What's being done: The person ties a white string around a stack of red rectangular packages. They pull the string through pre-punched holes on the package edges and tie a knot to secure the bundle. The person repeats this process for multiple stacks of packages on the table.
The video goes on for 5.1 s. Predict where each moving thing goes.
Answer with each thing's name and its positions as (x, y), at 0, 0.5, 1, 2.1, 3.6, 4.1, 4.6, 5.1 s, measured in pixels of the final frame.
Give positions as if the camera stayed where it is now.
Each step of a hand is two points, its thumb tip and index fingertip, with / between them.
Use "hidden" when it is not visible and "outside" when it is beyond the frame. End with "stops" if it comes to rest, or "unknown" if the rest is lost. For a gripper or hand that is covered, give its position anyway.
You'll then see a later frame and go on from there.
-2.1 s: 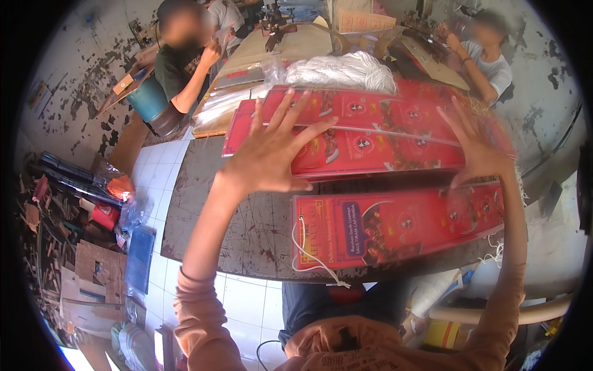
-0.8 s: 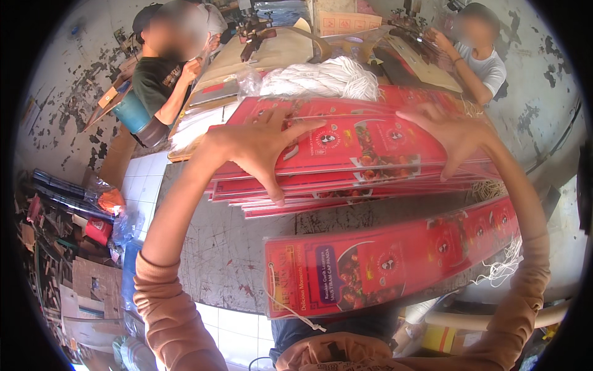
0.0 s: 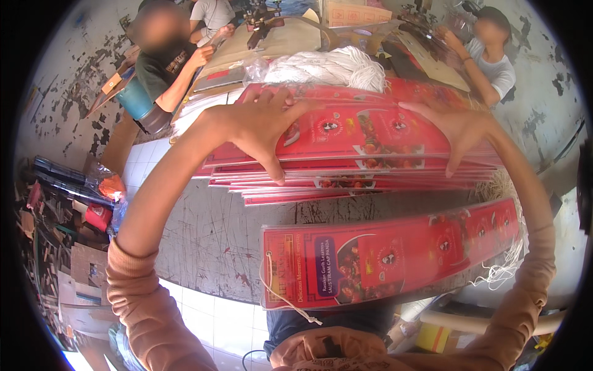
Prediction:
thick stack of red packages: (357, 139) (366, 128) (368, 131) (369, 128) (365, 124) stops
long red package: (394, 255) (394, 255) (394, 255) (394, 255) (394, 256) (389, 250) (384, 195) (382, 191)
left hand: (272, 179)/(316, 101) (280, 172)/(324, 93) (287, 173)/(329, 96) (317, 158)/(347, 88) (281, 319)/(303, 262) (259, 291)/(275, 238) (238, 190)/(240, 174) (257, 198)/(252, 179)
right hand: (454, 175)/(406, 103) (454, 176)/(413, 100) (450, 173)/(416, 100) (443, 167)/(414, 99) (447, 285)/(447, 242) (463, 245)/(462, 224) (443, 189)/(444, 180) (441, 196)/(445, 188)

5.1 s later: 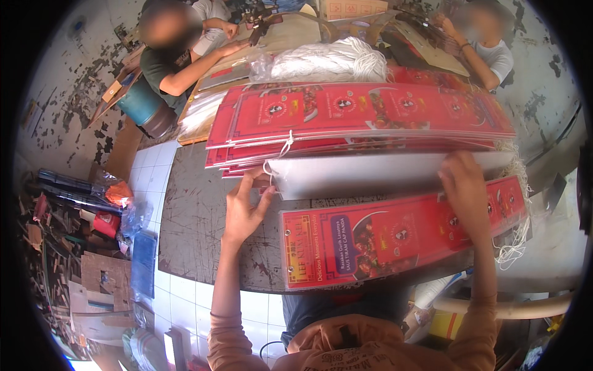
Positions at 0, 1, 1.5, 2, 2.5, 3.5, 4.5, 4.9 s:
long red package: (403, 236) (403, 236) (403, 236) (403, 236) (403, 236) (401, 226) (395, 241) (389, 251)
white string: hidden hidden (503, 238) (378, 231) (308, 239) (322, 259) (384, 253) (327, 291)
left hand: (271, 188)/(264, 169) (243, 183)/(244, 178) (250, 186)/(251, 182) (307, 239)/(305, 215) (263, 250)/(266, 240) (283, 260)/(279, 260) (289, 296)/(285, 296) (280, 294)/(285, 286)
right hand: (446, 175)/(448, 166) (492, 250)/(495, 244) (506, 233)/(504, 224) (352, 257)/(361, 249) (431, 248)/(436, 245) (338, 264)/(333, 255) (321, 284)/(313, 270) (316, 300)/(301, 285)

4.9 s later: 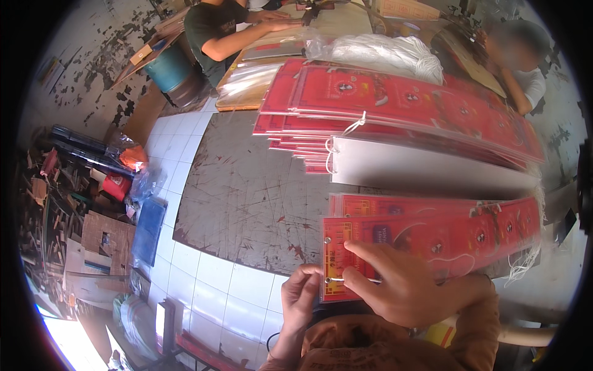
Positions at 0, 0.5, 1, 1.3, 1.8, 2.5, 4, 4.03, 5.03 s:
long red package: (435, 247) (435, 247) (433, 251) (433, 251) (433, 251) (430, 252) (448, 240) (448, 241) (450, 236)
white string: (375, 280) (368, 280) (344, 277) (376, 282) (359, 286) (351, 282) (347, 240) (346, 241) (341, 252)
left hand: (314, 280)/(321, 273) (322, 285)/(324, 274) (277, 262)/(280, 259) (284, 249)/(287, 248) (302, 240)/(305, 233) (312, 240)/(322, 231) (232, 268)/(237, 271) (234, 273)/(240, 276) (320, 348)/(368, 306)
right hand: (360, 290)/(351, 271) (350, 290)/(346, 272) (377, 283)/(382, 276) (514, 268)/(504, 269) (415, 188)/(401, 182) (350, 233)/(346, 225) (372, 278)/(386, 216) (372, 277)/(385, 217) (332, 319)/(342, 311)

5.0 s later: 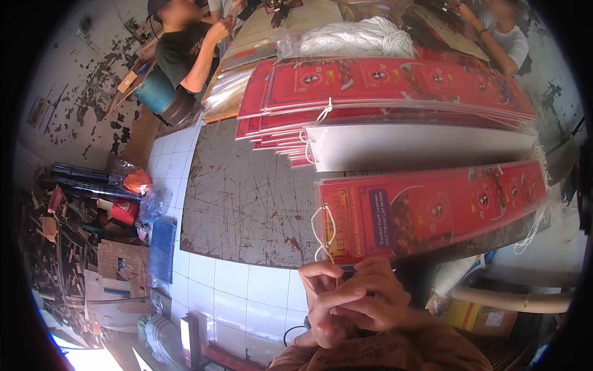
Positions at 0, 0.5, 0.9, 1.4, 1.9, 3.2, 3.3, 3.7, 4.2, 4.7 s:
white string: (326, 237) (326, 243) (325, 243) (322, 236) (325, 232) (323, 227) (323, 227) (313, 235) (305, 245) (316, 241)
left hand: (313, 332)/(359, 287) (304, 348)/(336, 315) (301, 293)/(329, 294) (329, 283)/(327, 270) (324, 270)/(315, 273) (320, 269)/(298, 257) (320, 269)/(295, 256) (310, 279)/(289, 266) (283, 288)/(287, 284) (326, 277)/(324, 271)
right hand: (329, 304)/(334, 295) (346, 304)/(349, 291) (328, 311)/(321, 316) (324, 300)/(327, 289) (322, 276)/(326, 264) (325, 276)/(324, 262) (324, 277)/(323, 261) (328, 281)/(323, 260) (318, 317)/(305, 300) (325, 310)/(320, 303)

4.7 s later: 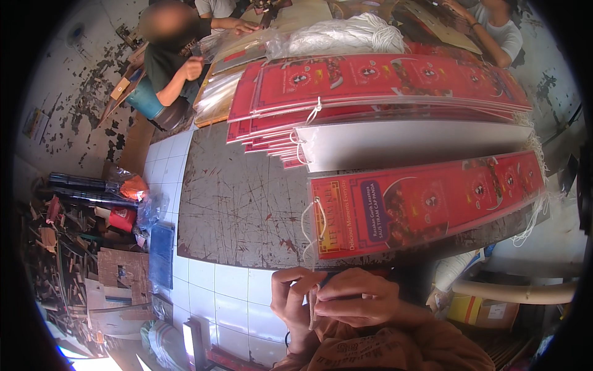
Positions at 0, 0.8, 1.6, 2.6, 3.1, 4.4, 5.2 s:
long red package: (431, 200) (431, 200) (431, 200) (431, 200) (431, 200) (431, 200) (418, 158)
white string: (309, 243) (309, 237) (305, 242) (320, 234) (319, 228) (296, 230) (286, 194)
left hand: (322, 279)/(319, 273) (334, 277)/(323, 258) (275, 284)/(300, 277) (303, 264)/(294, 260) (309, 272)/(296, 266) (236, 268)/(237, 255) (238, 270)/(240, 266)
right hand: (322, 312)/(316, 306) (329, 314)/(313, 290) (310, 308)/(303, 293) (314, 278)/(302, 258) (316, 280)/(310, 266) (365, 268)/(365, 224) (405, 144)/(398, 125)

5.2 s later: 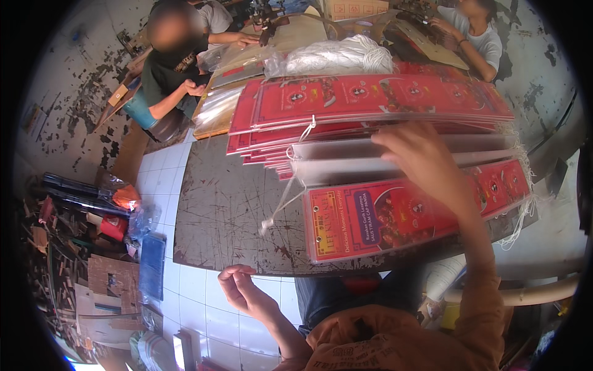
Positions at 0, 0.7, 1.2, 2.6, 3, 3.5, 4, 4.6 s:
long red package: (403, 169) (401, 156) stops
long red package: (415, 210) (415, 210) (415, 210) (408, 219) (407, 224) (406, 219) stops
white string: (283, 202) (286, 181) stops
left hand: (236, 274)/(238, 270) (287, 208)/(279, 191) (312, 143)/(306, 115) (311, 264)/(306, 266) (303, 275)/(296, 272) (303, 272)/(298, 269) stops
right hand: (391, 156)/(385, 139) (517, 238)/(521, 231) (502, 236)/(509, 224) (508, 211)/(508, 207) (513, 211)/(518, 193) (520, 228)/(534, 224) (514, 225)/(525, 219) (523, 221)/(528, 206)

